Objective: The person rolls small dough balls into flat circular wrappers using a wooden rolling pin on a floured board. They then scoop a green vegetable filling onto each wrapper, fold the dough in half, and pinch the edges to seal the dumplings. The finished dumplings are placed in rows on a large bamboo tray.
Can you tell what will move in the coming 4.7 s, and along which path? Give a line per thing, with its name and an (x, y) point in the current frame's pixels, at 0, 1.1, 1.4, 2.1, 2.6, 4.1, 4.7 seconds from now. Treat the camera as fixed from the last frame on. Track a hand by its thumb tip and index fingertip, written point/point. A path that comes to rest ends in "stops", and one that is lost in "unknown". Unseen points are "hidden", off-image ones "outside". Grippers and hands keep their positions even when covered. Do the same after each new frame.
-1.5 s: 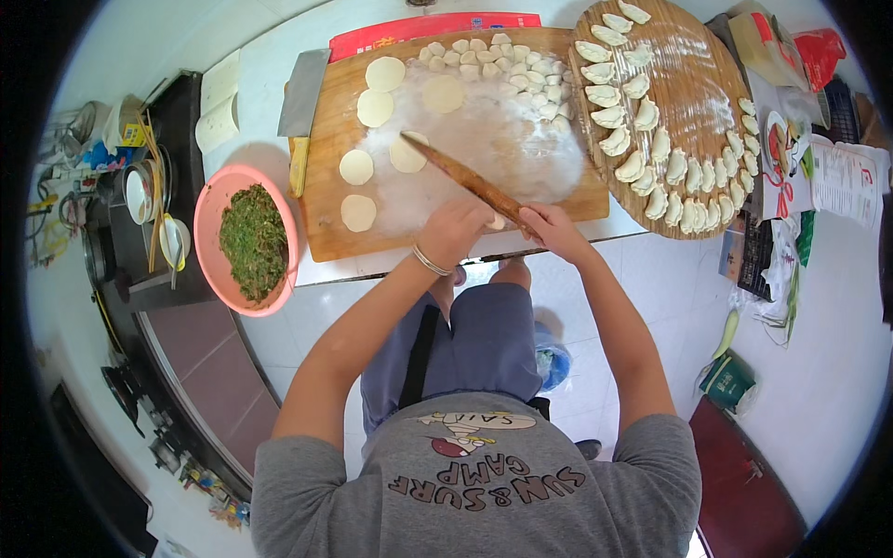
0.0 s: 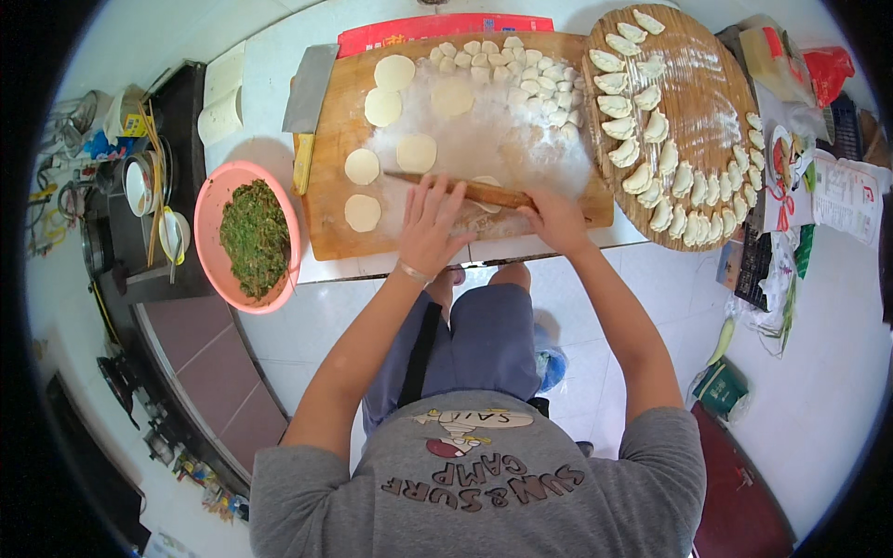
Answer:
tapered wooden rolling pin: (477, 191) (476, 225) (466, 207) (511, 145) (522, 163) (475, 183) (513, 186)
round dough wrapper: (484, 194) (484, 194) (484, 194) (516, 180) (504, 188) (487, 201) (523, 199)
left hand: (469, 230)/(460, 184) (431, 228)/(415, 194) (433, 205)/(413, 168) (472, 185)/(472, 151) (499, 183)/(496, 176) (476, 196)/(479, 178) (496, 185)/(500, 184)
right hand: (524, 210)/(527, 192) (509, 234)/(514, 214) (490, 195)/(493, 154) (541, 205)/(548, 196) (552, 207)/(566, 192) (517, 218)/(507, 227) (538, 223)/(536, 220)

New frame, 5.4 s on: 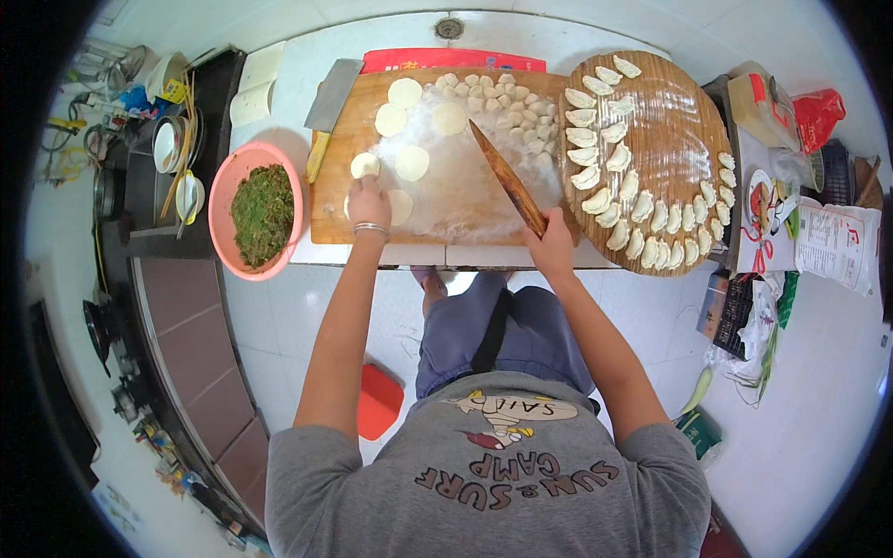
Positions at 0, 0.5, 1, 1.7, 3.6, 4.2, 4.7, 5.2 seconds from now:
tapered wooden rolling pin: (512, 186) (524, 193) (525, 190) (512, 188) (507, 166) (506, 170) (486, 212) (474, 212)
round dough wrapper: hidden hidden (474, 208) hidden (494, 202) (482, 196) (476, 203) (476, 203)
left hand: (382, 189)/(374, 179) (486, 110)/(474, 93) (474, 218)/(467, 206) (499, 189)/(481, 163) (490, 213)/(478, 199) (482, 210)/(476, 182) (455, 218)/(433, 183) (451, 221)/(435, 186)
right hand: (525, 228)/(542, 217) (536, 239)/(553, 229) (534, 236)/(550, 227) (527, 232)/(544, 222) (531, 202)/(526, 211) (530, 206)/(528, 208) (514, 226)/(521, 211) (505, 211)/(507, 180)

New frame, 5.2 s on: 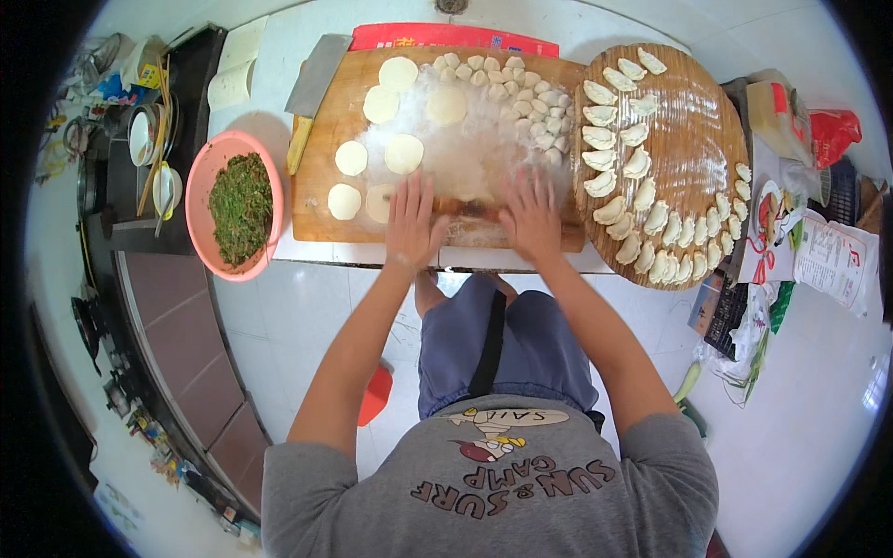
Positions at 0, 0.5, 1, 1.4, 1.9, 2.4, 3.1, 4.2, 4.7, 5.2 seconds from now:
tapered wooden rolling pin: (472, 209) (482, 201) (499, 164) (498, 156) (499, 166) (472, 189) (478, 211) (520, 150) (513, 153) (524, 150)
round dough wrapper: (472, 208) (472, 208) (484, 188) (486, 196) (488, 206) (475, 211) (475, 211) hidden (410, 142) (403, 135)
left hand: (446, 217)/(429, 179) (463, 214)/(448, 168) (481, 219)/(481, 183) (486, 227)/(497, 185) (494, 233)/(495, 187) (445, 184)/(424, 148) (446, 196)/(433, 159) (513, 198)/(506, 160) (445, 153)/(418, 124) (464, 82)/(464, 71)
right hand: (505, 208)/(509, 174) (508, 224)/(511, 197) (525, 203)/(522, 203) (529, 200)/(526, 198) (521, 207)/(532, 194) (500, 190)/(505, 156) (513, 211)/(521, 176) (548, 201)/(533, 215) (542, 205)/(530, 219) (550, 206)/(537, 220)

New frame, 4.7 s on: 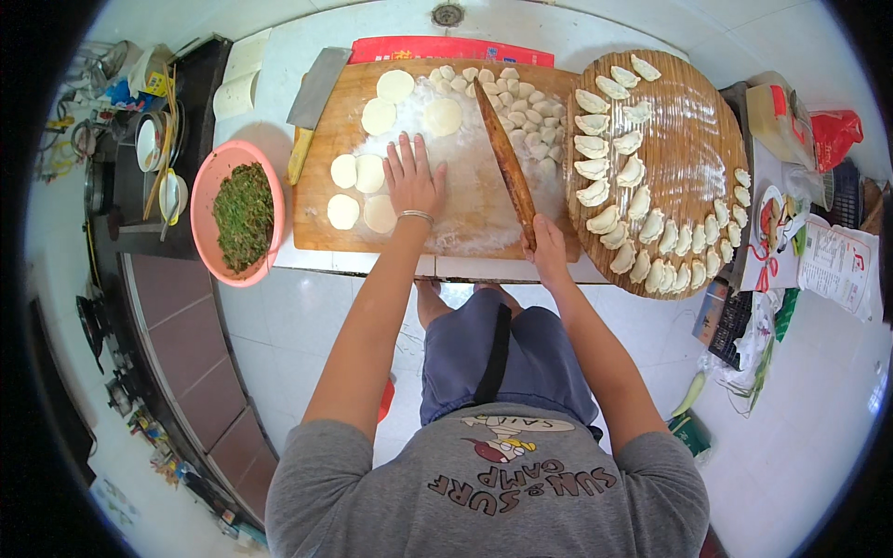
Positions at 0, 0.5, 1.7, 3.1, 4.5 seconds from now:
tapered wooden rolling pin: (508, 163) (519, 161) (504, 166) (474, 230) (482, 188)
left hand: (442, 164)/(415, 136) (460, 94)/(460, 82) (480, 226)/(472, 206) (452, 231)/(436, 194) (458, 197)/(439, 161)
right hand: (537, 215)/(526, 229) (545, 216)/(532, 230) (535, 218)/(523, 234) (509, 242)/(511, 210) (515, 195)/(522, 162)

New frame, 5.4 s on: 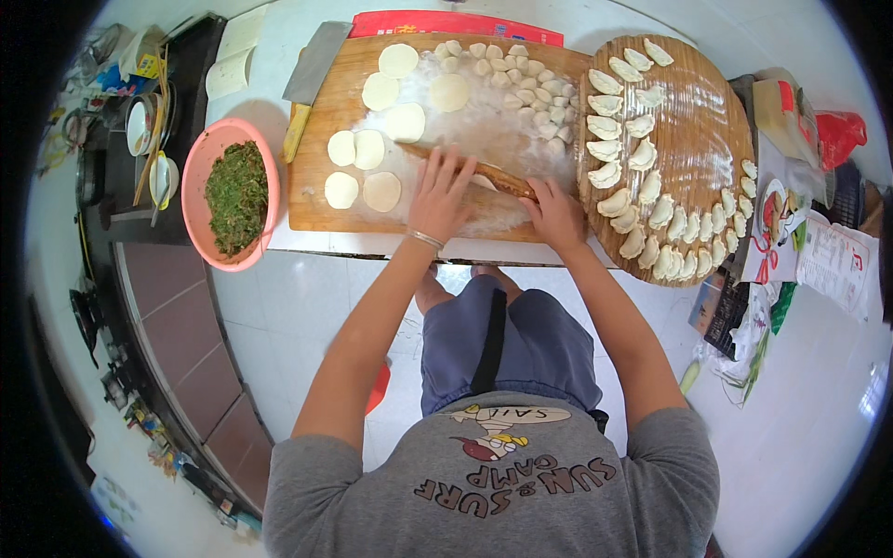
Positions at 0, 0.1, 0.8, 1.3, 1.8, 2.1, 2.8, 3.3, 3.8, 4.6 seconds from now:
tapered wooden rolling pin: (488, 173) (489, 172) (506, 160) (495, 191) (501, 184) (496, 185) (507, 160) (480, 213) (483, 214) (518, 160)
round dough wrapper: (483, 181) (490, 183) (492, 200) (492, 200) (500, 192) (506, 197) (503, 208) (483, 198) (483, 198) (499, 179)
left hand: (471, 204)/(468, 160) (479, 196)/(488, 164) (466, 201)/(457, 175) (479, 181)/(472, 144) (504, 184)/(502, 155) (503, 195)/(505, 182) (499, 195)/(500, 189) (462, 215)/(457, 177) (464, 221)/(454, 182) (486, 172)/(486, 166)
right hand: (524, 203)/(531, 182) (526, 203)/(532, 187) (535, 207)/(542, 198) (527, 206)/(542, 169) (532, 215)/(543, 200) (527, 224)/(535, 209) (535, 206)/(532, 210) (519, 237)/(527, 214) (523, 238)/(528, 207) (539, 216)/(551, 208)

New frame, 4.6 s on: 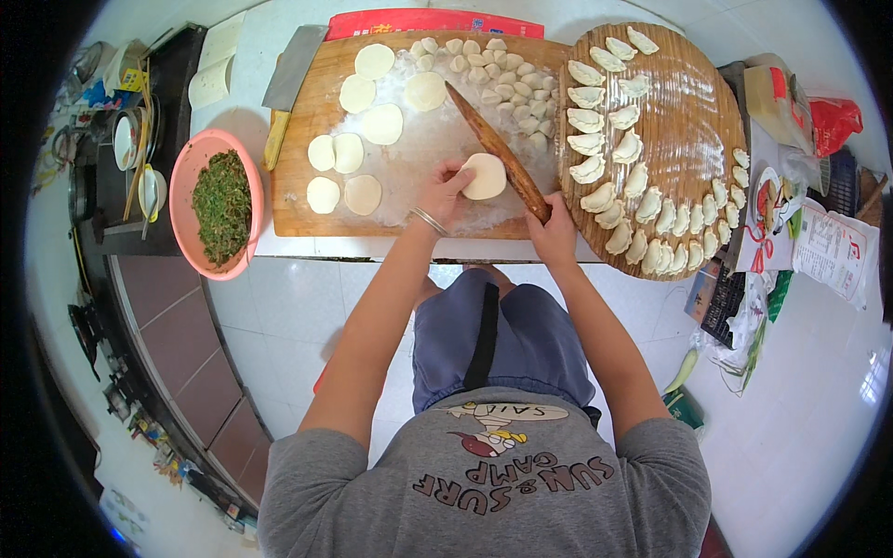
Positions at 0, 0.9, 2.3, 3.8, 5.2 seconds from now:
tapered wooden rolling pin: (502, 156) (469, 200) (499, 149) (528, 165) (502, 163)
round dough wrapper: (483, 176) (465, 195) (465, 195) (469, 122) (459, 120)
round dough wrapper: (321, 152) (321, 152) (322, 147) (303, 160) (303, 160)
left hand: (469, 170)/(470, 163) (441, 213)/(423, 176) (328, 152)/(322, 131) (486, 131)/(486, 99) (480, 212)/(472, 191)
right hand: (524, 212)/(537, 203) (504, 219)/(508, 187) (518, 209)/(511, 202) (541, 231)/(534, 225) (523, 223)/(518, 216)

